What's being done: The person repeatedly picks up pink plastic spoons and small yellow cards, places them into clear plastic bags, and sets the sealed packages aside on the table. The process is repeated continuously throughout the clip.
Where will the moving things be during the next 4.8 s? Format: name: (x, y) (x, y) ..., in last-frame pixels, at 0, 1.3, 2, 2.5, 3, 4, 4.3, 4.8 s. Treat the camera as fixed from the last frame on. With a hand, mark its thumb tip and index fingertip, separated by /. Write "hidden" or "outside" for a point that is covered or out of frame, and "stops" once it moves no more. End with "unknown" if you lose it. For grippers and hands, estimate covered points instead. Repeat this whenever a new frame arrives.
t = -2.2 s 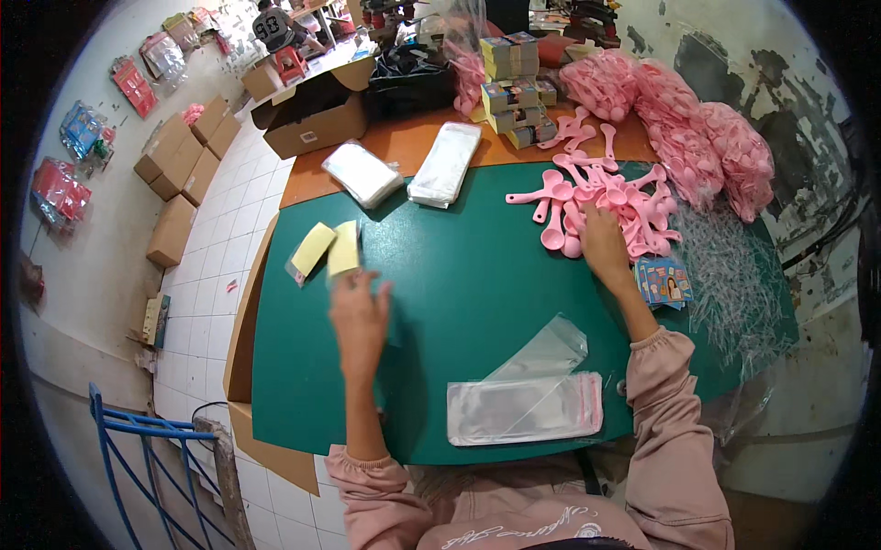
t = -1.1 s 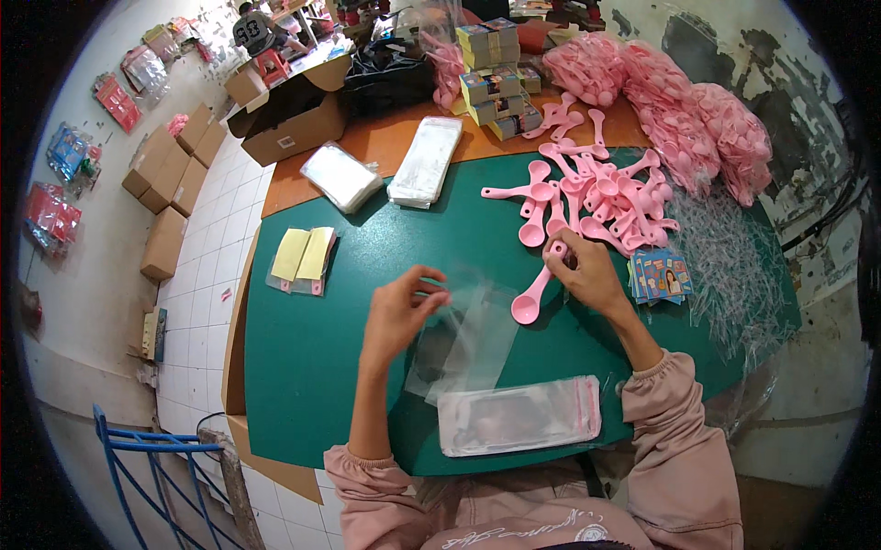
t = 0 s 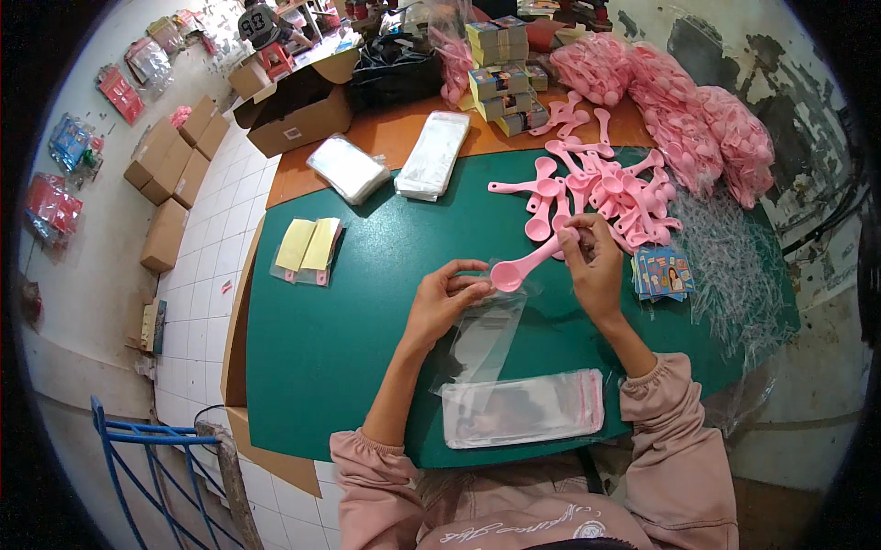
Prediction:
pink plastic spoon: (531, 260) (467, 328) (460, 328) (463, 336) (476, 350) (496, 286) stops
clear plastic bag: (489, 330) (484, 307) (474, 317) (474, 326) (490, 339) (477, 264) stops
printed card with yellow back: (665, 271) (636, 238) (546, 244) (544, 281) (522, 320) (476, 247) (478, 251) (480, 258)
left hand: (486, 284)/(484, 270) (480, 263)/(499, 271) (489, 271)/(504, 275) (500, 283)/(505, 299) (504, 302)/(504, 260) (473, 297)/(454, 264) (471, 306)/(457, 274) (475, 305)/(468, 263)
right hand: (562, 232)/(567, 225) (649, 219)/(653, 212) (572, 225)/(577, 218) (557, 260)/(557, 249) (524, 305)/(533, 297) (502, 309)/(495, 287) (488, 337)/(486, 317) (486, 339)/(491, 324)

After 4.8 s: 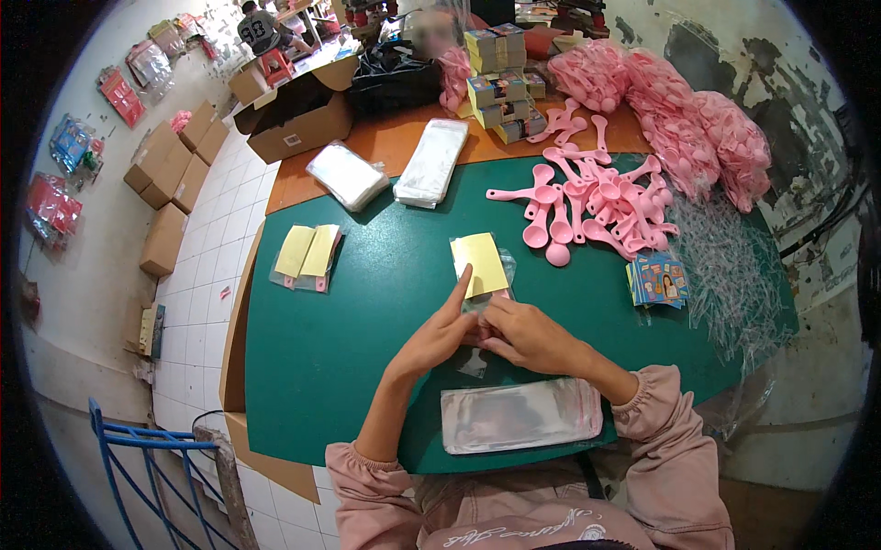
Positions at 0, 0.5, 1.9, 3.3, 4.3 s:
pink plastic spoon: (501, 293) (486, 287) (484, 300) (477, 289) (350, 281)
clear plastic bag: (482, 275) (466, 271) (466, 274) (461, 262) (339, 257)
printed card with yellow back: (480, 264) (459, 258) (461, 264) (460, 254) (339, 250)
clear plastic bag: (474, 363) (474, 363) (474, 363) (474, 363) (468, 321)
pink plastic spoon: hidden hidden hidden (538, 225) (519, 242)
left hand: (476, 310)/(469, 269) (468, 305)/(474, 269) (464, 308)/(486, 302) (446, 289)/(447, 281) (466, 286)/(462, 272)
right hand: (487, 344)/(492, 329) (555, 299)/(557, 284) (679, 205)/(676, 178) (496, 281)/(499, 278) (536, 247)/(526, 237)

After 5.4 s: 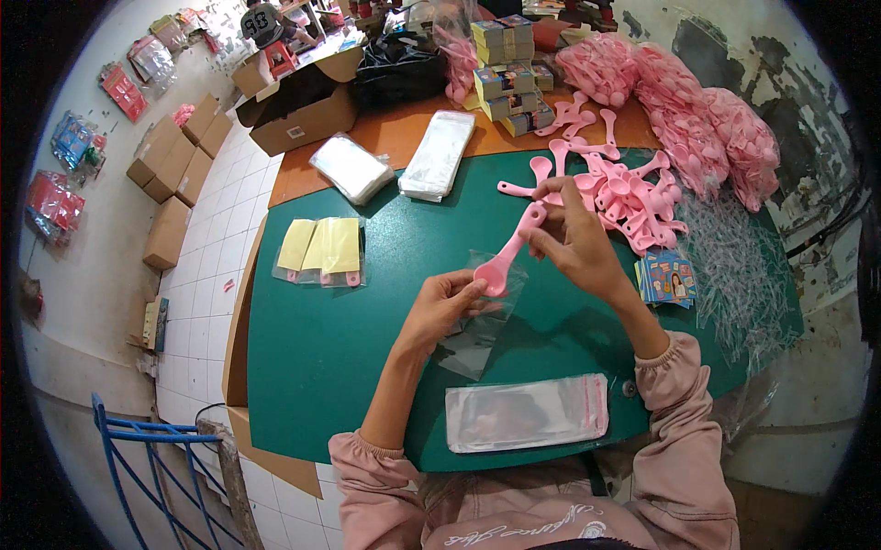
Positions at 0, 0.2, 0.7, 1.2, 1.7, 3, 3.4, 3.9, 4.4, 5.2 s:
clear plastic bag: (479, 323) (483, 320) (469, 302) (484, 301) (481, 310) (515, 340) (523, 294) (504, 264) (506, 263) (514, 267)
pink plastic spoon: (508, 253) (490, 282) (455, 325) (461, 324) (460, 333) (498, 354) (518, 307) (520, 286) (526, 287) (528, 282)
printed card with yellow back: (669, 276) (669, 276) (669, 276) (676, 278) (631, 259) (538, 325) (518, 287) (502, 246) (503, 252) (508, 245)
left hand: (486, 281)/(494, 281) (483, 276)/(502, 277) (464, 274)/(488, 278) (465, 268)/(487, 271) (473, 279)/(490, 286) (523, 315)/(520, 284) (486, 309)/(486, 270) (486, 298)/(468, 268) (483, 303)/(484, 283) (502, 308)/(511, 296)
right hand: (528, 229)/(535, 204) (505, 253)/(520, 228) (500, 315)/(490, 285) (685, 276)/(697, 265) (651, 241)/(654, 229) (537, 319)/(543, 301) (551, 285)/(558, 280) (528, 320)/(520, 294) (507, 333)/(509, 319) (699, 184)/(695, 171)

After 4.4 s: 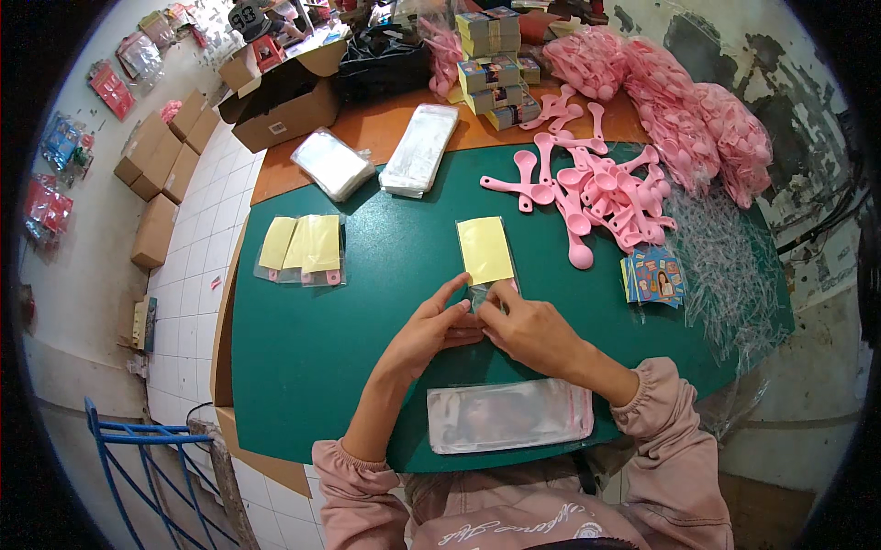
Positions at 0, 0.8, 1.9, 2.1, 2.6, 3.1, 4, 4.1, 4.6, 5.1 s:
clear plastic bag: (487, 260) (496, 263) (487, 263) (487, 263) (328, 241) (328, 251) stops
pink plastic spoon: (508, 285) (510, 280) (509, 290) (509, 291) (423, 287) (333, 282) stops
printed card with yellow back: (485, 249) (490, 242) (484, 256) (486, 255) (329, 234) (328, 244) stops
pink plastic spoon: hidden hidden hidden hidden hidden (626, 191) (563, 287) (555, 294) (555, 297) (530, 319)
clear plastic bag: hidden hidden (511, 413) (511, 413) (511, 413) (528, 385) (508, 342) (504, 341) (508, 337) (515, 338)
left hand: (464, 301)/(466, 280) (484, 306)/(493, 293) (478, 297)/(470, 293) (476, 295)/(471, 287) (334, 273)/(321, 252) (533, 374)/(532, 356) (505, 321)/(499, 309) (507, 320)/(504, 302) (508, 324)/(512, 304) (510, 318)/(514, 313)
right hand: (489, 332)/(491, 317) (689, 179)/(684, 166) (517, 284)/(526, 283) (516, 285)/(521, 279) (565, 200)/(571, 193) (635, 183)/(628, 193) (591, 270)/(594, 256) (587, 272)/(590, 257) (584, 273)/(587, 256) (556, 291)/(561, 275)

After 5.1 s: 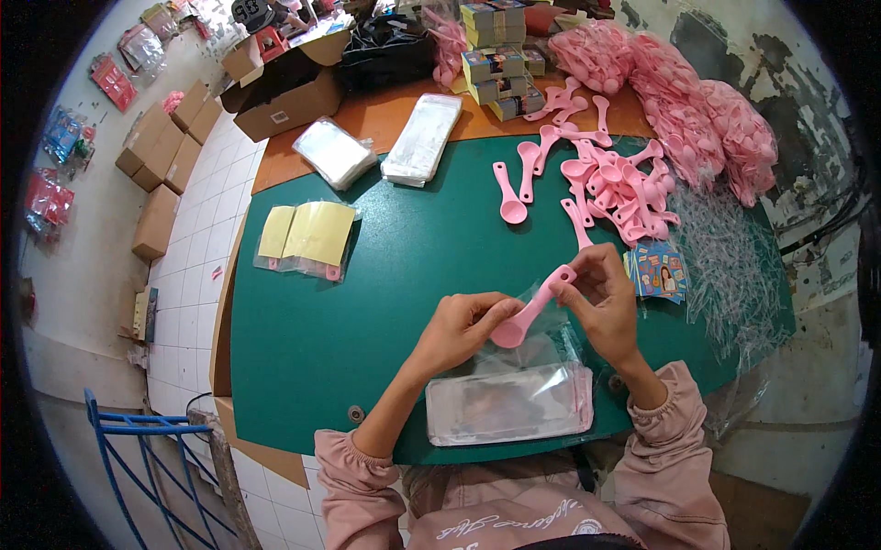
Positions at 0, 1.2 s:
pink plastic spoon: (530, 311) (476, 323)
clear plastic bag: (515, 330) (504, 306)
printed card with yellow back: (661, 271) (679, 266)
left hand: (510, 309)/(514, 305) (492, 273)/(506, 281)
right hand: (557, 283)/(562, 267) (708, 234)/(711, 227)

